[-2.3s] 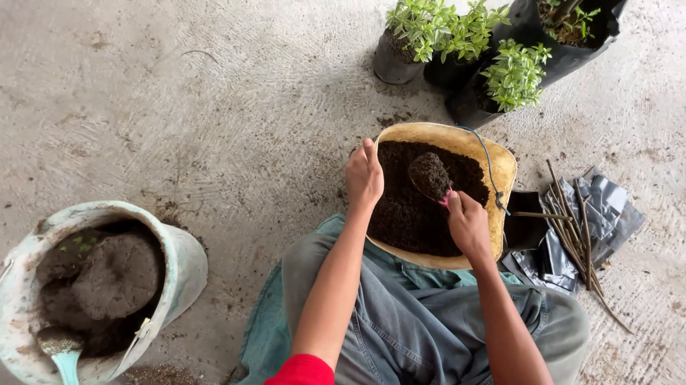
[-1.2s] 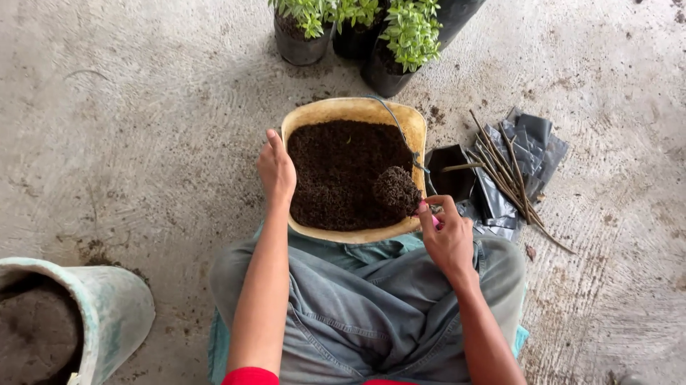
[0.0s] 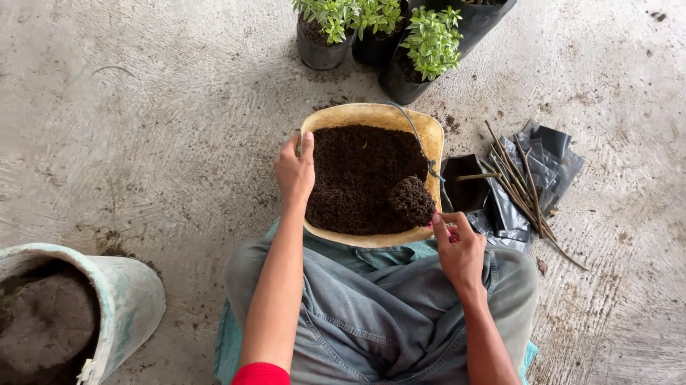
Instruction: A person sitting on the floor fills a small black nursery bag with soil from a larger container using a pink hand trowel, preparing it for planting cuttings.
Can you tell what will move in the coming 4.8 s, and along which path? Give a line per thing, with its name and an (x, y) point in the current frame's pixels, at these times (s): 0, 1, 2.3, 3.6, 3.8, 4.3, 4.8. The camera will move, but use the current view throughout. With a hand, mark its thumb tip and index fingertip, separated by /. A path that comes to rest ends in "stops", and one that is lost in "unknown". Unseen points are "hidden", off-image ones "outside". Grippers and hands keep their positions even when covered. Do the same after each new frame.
pink hand trowel: (427, 214) (426, 214) (486, 186) (478, 188) (479, 184) (470, 176) (470, 175)
left hand: (306, 132)/(298, 137) (309, 130)/(300, 135) (300, 123)/(295, 129) (324, 138)/(318, 121) (345, 162)/(343, 141) (509, 362)/(518, 302) outside
right hand: (434, 219)/(436, 217) (436, 221)/(437, 220) (485, 197)/(493, 191) (478, 210)/(479, 194) (478, 208)/(478, 194) (478, 194)/(475, 190) (481, 194)/(479, 194)

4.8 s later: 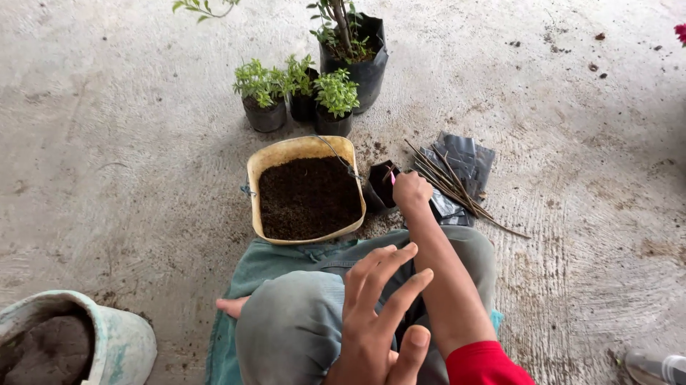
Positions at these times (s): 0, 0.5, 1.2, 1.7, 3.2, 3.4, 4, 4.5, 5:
pink hand trowel: (392, 178) (391, 180) (391, 185) (403, 179) (400, 174) (396, 177) (409, 175) (405, 179) (393, 187)
left hand: (424, 329)/(433, 276) (442, 373)/(449, 336) (338, 295)/(360, 272) (370, 240)/(372, 226) (385, 244)/(388, 229) stops
right hand: (405, 189)/(406, 191) (400, 193)/(406, 197) (398, 193)/(401, 190) (419, 178)/(419, 175) (414, 178)/(409, 176) (411, 178)/(405, 176) (417, 176)/(414, 175) (415, 176)/(410, 179) (399, 190)/(395, 190)

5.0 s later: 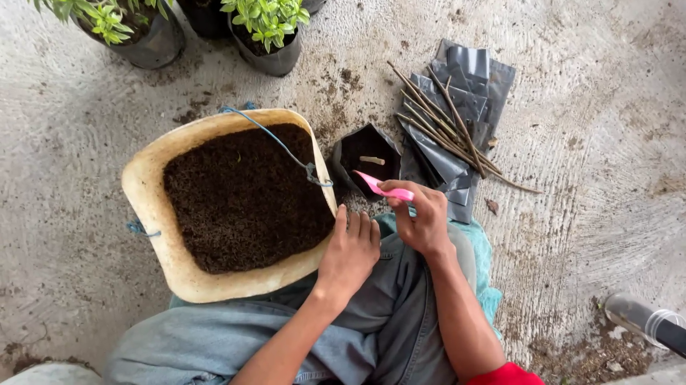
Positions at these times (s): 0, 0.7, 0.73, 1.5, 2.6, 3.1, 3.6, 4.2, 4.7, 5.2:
pink hand trowel: (377, 186) (392, 163) (392, 164) (418, 163) (276, 173) (250, 222) (280, 184) (243, 234) (240, 237) (253, 225)
left hand: (371, 240)/(367, 220) (372, 240)/(367, 221) (372, 239)/(368, 221) (373, 255)/(374, 232) (106, 150)/(132, 151) (93, 162)/(131, 162) (104, 163)/(140, 162) (104, 162)/(142, 160) (105, 161)/(145, 160) (105, 162)/(140, 158)
right hand: (387, 193)/(381, 191) (408, 168)/(401, 172) (408, 168)/(400, 171) (460, 176)/(454, 164) (264, 206)/(270, 189) (264, 248)/(260, 226) (302, 207)/(308, 199) (253, 243)/(271, 247) (237, 234)/(256, 245) (264, 221)/(277, 243)

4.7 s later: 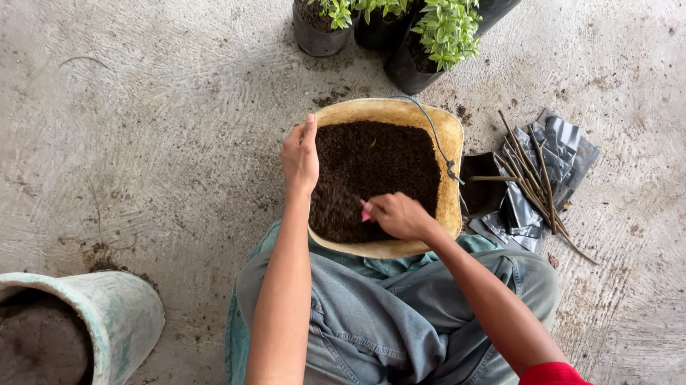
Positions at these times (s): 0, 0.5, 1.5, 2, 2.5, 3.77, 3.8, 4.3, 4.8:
pink hand trowel: (364, 212) (401, 200) (514, 195) (490, 193) (492, 195) (496, 191) (493, 192) (486, 189) (466, 195)
left hand: (311, 116)/(315, 128) (311, 117)/(314, 125) (328, 121)/(315, 107) (369, 124)/(349, 102) (354, 128)/(339, 109) (451, 202)/(459, 182) (459, 205)/(468, 181) (466, 199)/(491, 161) (461, 203)/(502, 164)
right hand: (367, 208)/(373, 223) (415, 198)/(412, 221) (531, 202)/(515, 219) (491, 215)/(491, 201) (492, 216)/(492, 207) (490, 217)/(495, 200) (488, 217)/(493, 200) (483, 216)/(488, 197) (464, 228)/(471, 202)

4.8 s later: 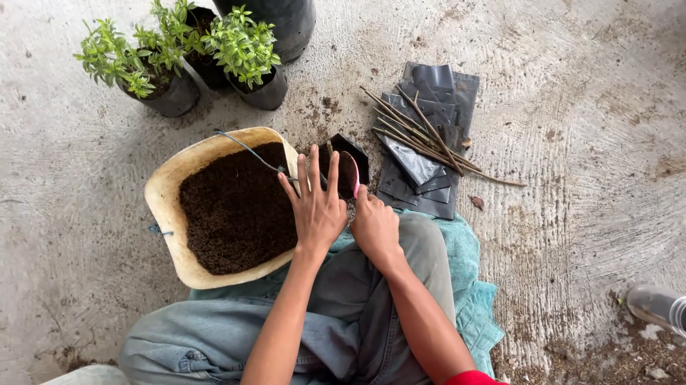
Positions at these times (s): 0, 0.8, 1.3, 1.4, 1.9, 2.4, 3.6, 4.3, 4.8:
pink hand trowel: (354, 184) (354, 168) (358, 172) (356, 173) (356, 163) (364, 155) (348, 184) (359, 152) (355, 153)
left hand: (332, 199)/(337, 152) (326, 205)/(343, 165) stops
right hand: (364, 215)/(364, 188) (364, 191)/(363, 171) (364, 190)/(363, 175) (363, 187)/(362, 176) (368, 169)/(367, 161) (375, 159)/(370, 154) (358, 182)/(355, 179) (363, 147)/(366, 144) (359, 158)/(357, 154)

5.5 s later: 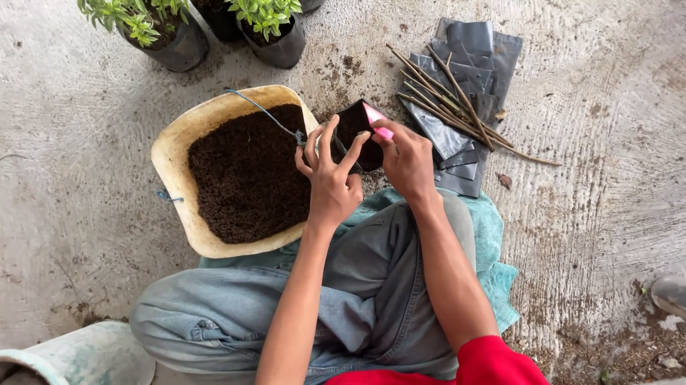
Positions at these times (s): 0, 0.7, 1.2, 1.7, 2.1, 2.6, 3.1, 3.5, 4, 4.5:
pink hand trowel: (376, 124) (385, 132) (388, 154) (370, 154) (405, 138) (378, 109) (373, 117) (391, 136) (376, 146) (389, 136)
right hand: (376, 133)/(373, 125) (391, 130)/(389, 125) (389, 150)/(388, 143) (377, 161)/(371, 153) (423, 129)/(417, 125) (389, 101)/(385, 98) (378, 114)/(378, 115) (404, 121)/(402, 120) (380, 143)/(374, 141) (392, 139)/(389, 130)

